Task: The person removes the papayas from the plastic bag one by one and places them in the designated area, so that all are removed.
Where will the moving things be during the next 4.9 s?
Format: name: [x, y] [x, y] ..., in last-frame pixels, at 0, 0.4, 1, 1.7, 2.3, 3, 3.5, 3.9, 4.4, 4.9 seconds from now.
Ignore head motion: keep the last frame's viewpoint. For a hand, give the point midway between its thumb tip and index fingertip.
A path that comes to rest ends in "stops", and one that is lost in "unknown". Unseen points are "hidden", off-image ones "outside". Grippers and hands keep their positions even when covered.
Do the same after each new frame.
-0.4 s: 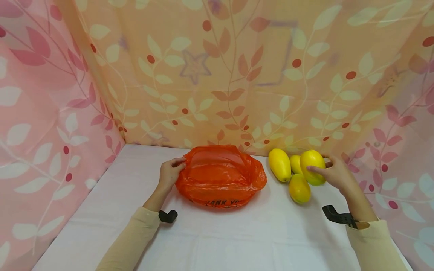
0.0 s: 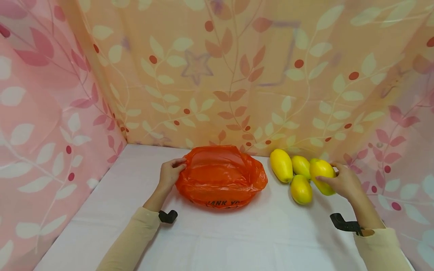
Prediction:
yellow papaya: [323, 177] [327, 186] [327, 196] stops
right hand: [324, 171] [330, 179] [327, 189] [326, 188] [327, 188] [329, 186] [323, 181] [311, 179] [295, 180] [281, 181]

